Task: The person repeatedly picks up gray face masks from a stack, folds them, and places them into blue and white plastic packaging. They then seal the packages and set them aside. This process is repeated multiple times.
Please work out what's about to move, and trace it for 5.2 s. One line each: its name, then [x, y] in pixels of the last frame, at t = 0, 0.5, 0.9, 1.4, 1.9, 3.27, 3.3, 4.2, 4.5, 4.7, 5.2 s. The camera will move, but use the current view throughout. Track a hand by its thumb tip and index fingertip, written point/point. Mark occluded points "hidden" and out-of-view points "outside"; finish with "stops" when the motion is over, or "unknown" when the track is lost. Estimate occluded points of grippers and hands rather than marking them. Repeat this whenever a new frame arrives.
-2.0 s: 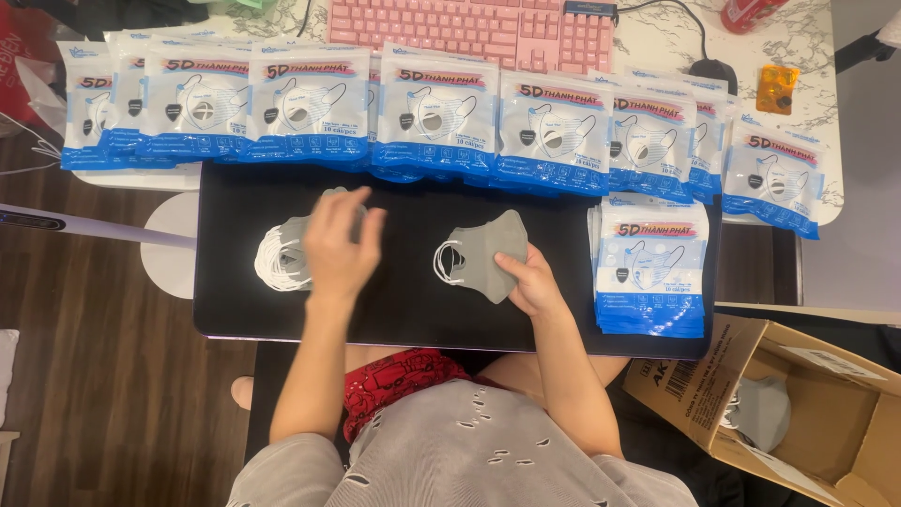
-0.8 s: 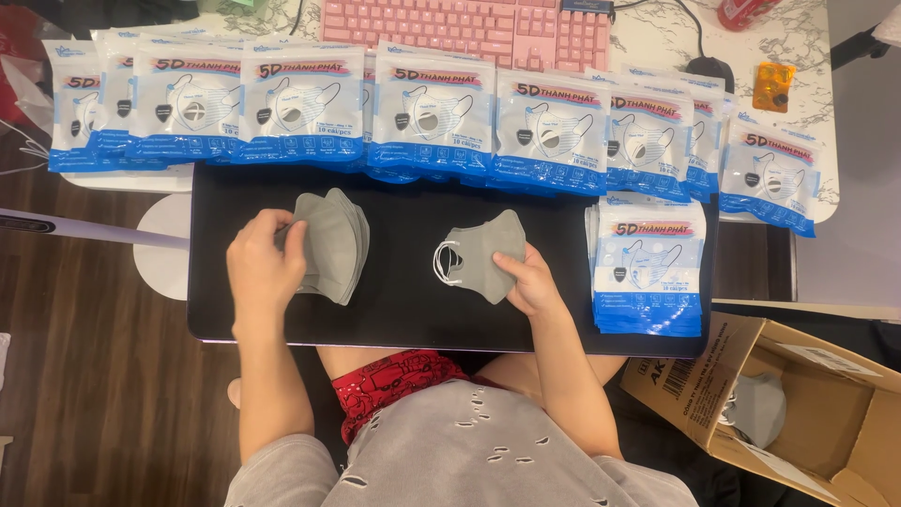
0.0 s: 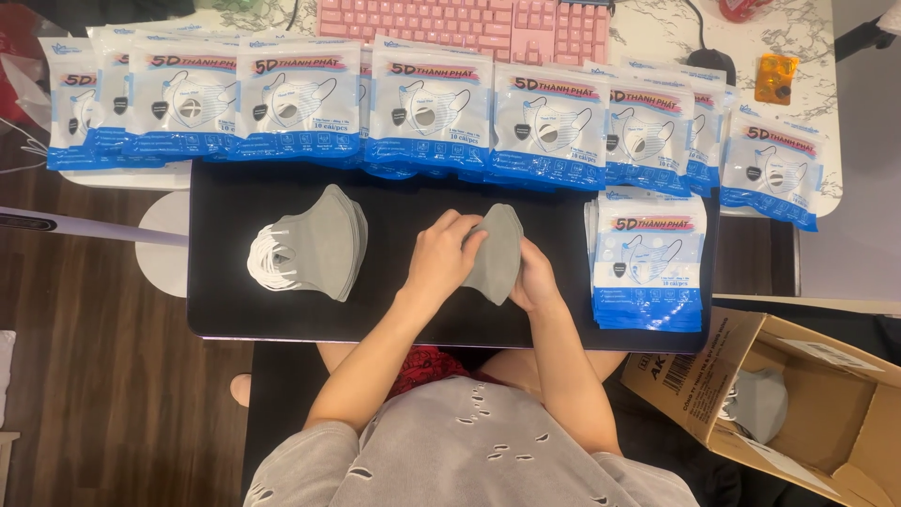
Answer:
gray face mask: [315, 244] [315, 244] [315, 244] [326, 245] [320, 247] [494, 253] [496, 255] hidden hidden hidden hidden
gray face mask: hidden hidden hidden hidden hidden [315, 245] [315, 245] [315, 245] [325, 245] [321, 245] [384, 241]
left hand: [483, 232]/[480, 221] [487, 233]/[479, 221] [418, 223]/[410, 206] [327, 231]/[305, 207] [305, 226]/[299, 227] [488, 233]/[484, 220] [495, 235]/[492, 216] [349, 217]/[350, 192] [322, 227]/[302, 205] [312, 216]/[299, 208] [370, 227]/[371, 215]
right hand: [512, 238]/[493, 233] [488, 253]/[487, 237] stops

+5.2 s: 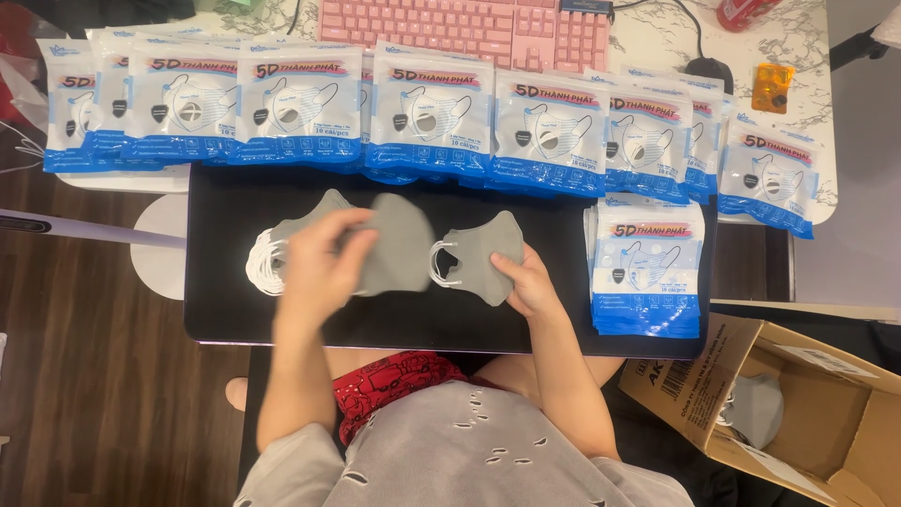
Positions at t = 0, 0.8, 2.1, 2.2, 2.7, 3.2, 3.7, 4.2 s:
gray face mask: [386, 246] [493, 257] hidden hidden hidden hidden hidden hidden
gray face mask: [301, 234] [301, 234] [301, 234] [301, 234] [329, 252] stops
left hand: [371, 232]/[372, 220] [486, 234]/[486, 222] [537, 242]/[521, 216] [526, 248]/[522, 204] [315, 221]/[314, 198] [318, 223]/[319, 209] [309, 218]/[308, 207] [310, 220]/[315, 212]
right hand: [492, 254]/[490, 237] [512, 240]/[495, 231] [510, 246]/[489, 245] [500, 248]/[489, 243] [492, 254]/[490, 239] stops

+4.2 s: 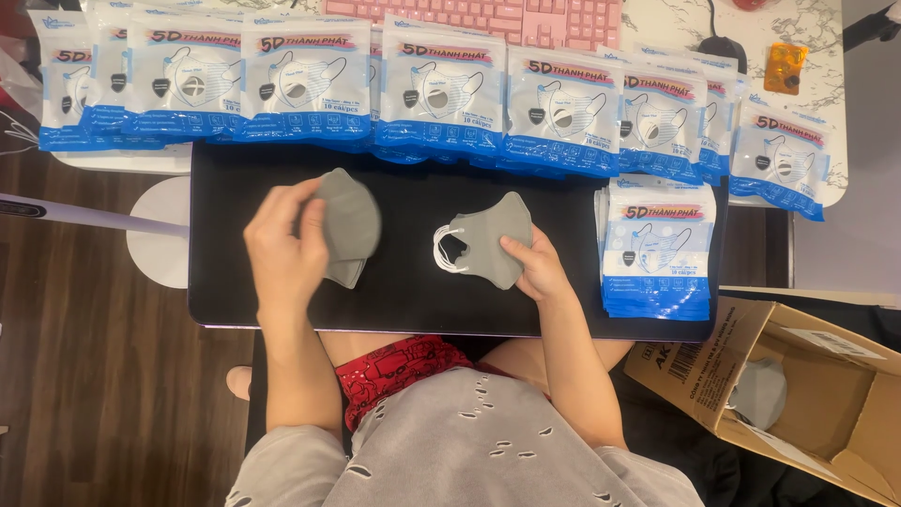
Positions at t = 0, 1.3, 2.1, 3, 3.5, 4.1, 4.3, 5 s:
gray face mask: [342, 220] [501, 240] hidden hidden hidden hidden hidden hidden
gray face mask: hidden [323, 229] [323, 229] [335, 228] [331, 223] [501, 246] stops
left hand: [318, 197]/[324, 188] [494, 212]/[495, 203] [532, 231]/[526, 191] [331, 213]/[317, 190] [307, 200]/[306, 201] [492, 225]/[495, 213] [489, 219]/[491, 208] [490, 217]/[491, 206]

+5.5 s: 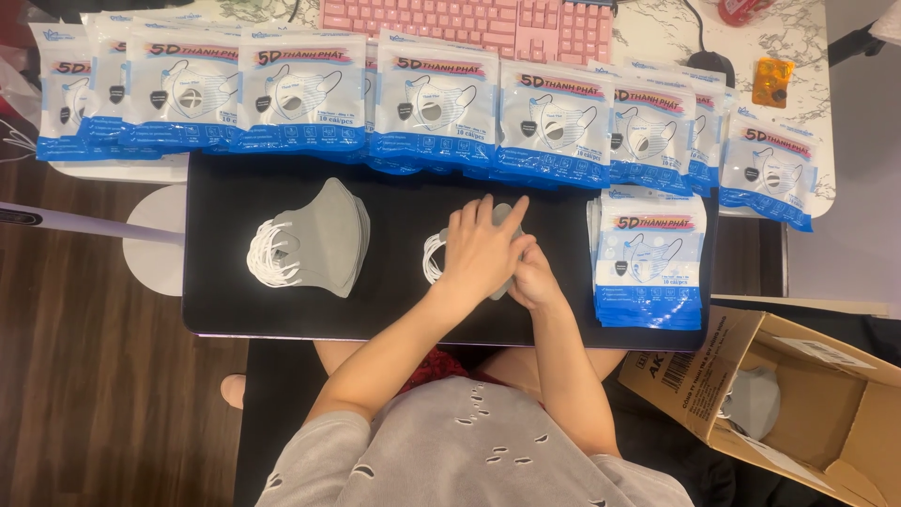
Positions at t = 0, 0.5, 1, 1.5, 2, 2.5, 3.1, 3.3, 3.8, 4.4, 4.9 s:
gray face mask: [318, 239] [318, 239] [332, 237] [331, 235] [368, 226] [493, 253] [494, 250] [493, 249] hidden hidden hidden
left hand: [531, 236]/[523, 203] [519, 247]/[511, 200] [320, 221]/[316, 193] [320, 219]/[306, 199] [355, 220]/[338, 210] [486, 236]/[482, 222] [484, 235]/[480, 218] [483, 236]/[480, 217] [527, 239]/[522, 202] [531, 247]/[517, 214] [357, 204]/[342, 189]

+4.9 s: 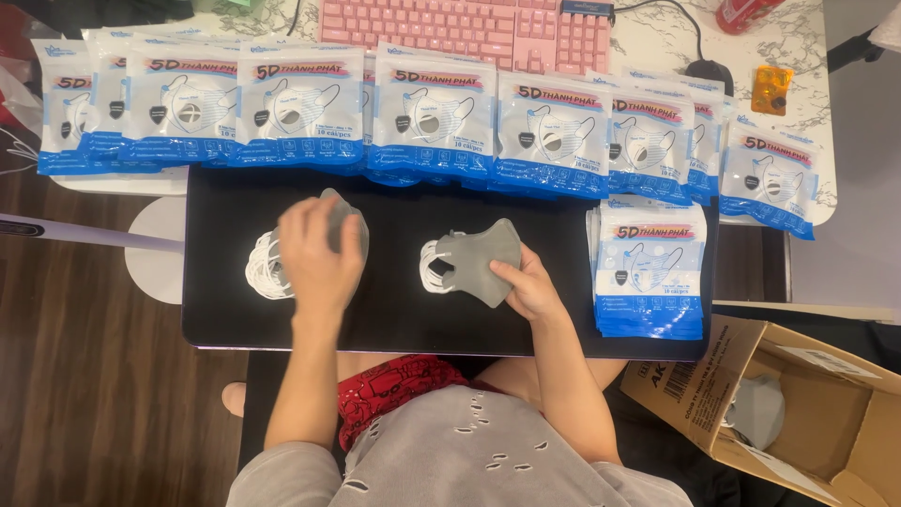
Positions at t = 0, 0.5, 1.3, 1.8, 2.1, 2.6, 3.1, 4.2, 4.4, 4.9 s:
bunch of gray face masks: [477, 263] [478, 262] [478, 261] [487, 264] [492, 262] [493, 260] [477, 258] [517, 278] [515, 277] [506, 280]
blue and white plastic mask bag: [650, 269] [650, 269] [650, 269] [650, 269] [650, 269] [650, 269] [654, 269] [447, 249] [443, 248] [409, 261]
gray face mask: [318, 248] [332, 249] [318, 232] [490, 260] [493, 259] [495, 259] hidden hidden hidden hidden
left hand: [355, 216]/[340, 202] [317, 233]/[311, 207] [295, 222]/[287, 221] [481, 242]/[481, 228] [482, 241]/[481, 227] [484, 240]/[479, 224] [610, 277]/[610, 247] [507, 271]/[492, 257] [492, 297]/[495, 267] [461, 276]/[461, 267]
right hand: [491, 264]/[489, 241] [494, 261]/[491, 240] [494, 260]/[492, 237] [494, 260]/[493, 239] [528, 235]/[497, 227] [491, 260]/[490, 239] [488, 258]/[492, 243] [502, 273]/[507, 250] [500, 276]/[502, 256] [508, 287]/[511, 266]

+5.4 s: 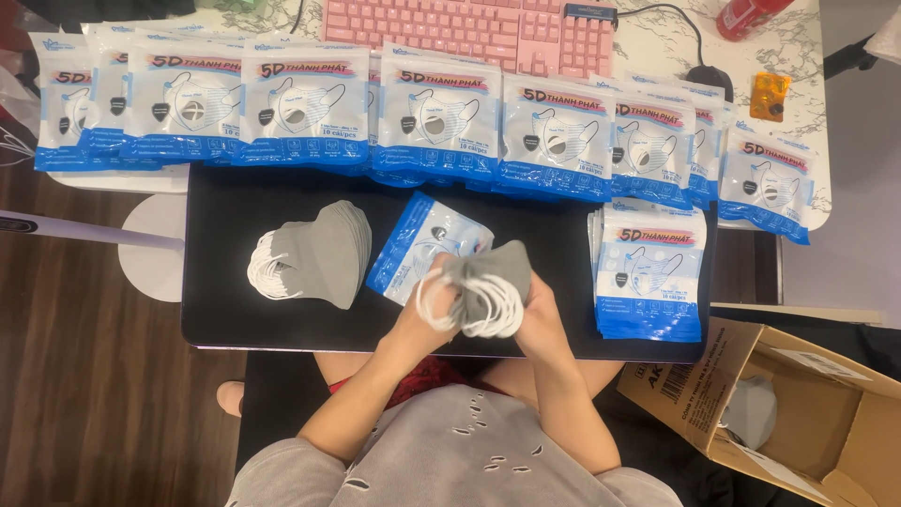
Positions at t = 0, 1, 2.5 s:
bunch of gray face masks: [490, 284] [500, 312] hidden
blue and white plastic mask bag: [429, 251] [466, 251] [503, 269]
left hand: [470, 298]/[472, 284] [489, 305]/[510, 283] [517, 369]/[522, 291]
right hand: [476, 292]/[484, 271] [468, 297]/[487, 295] [521, 286]/[507, 278]

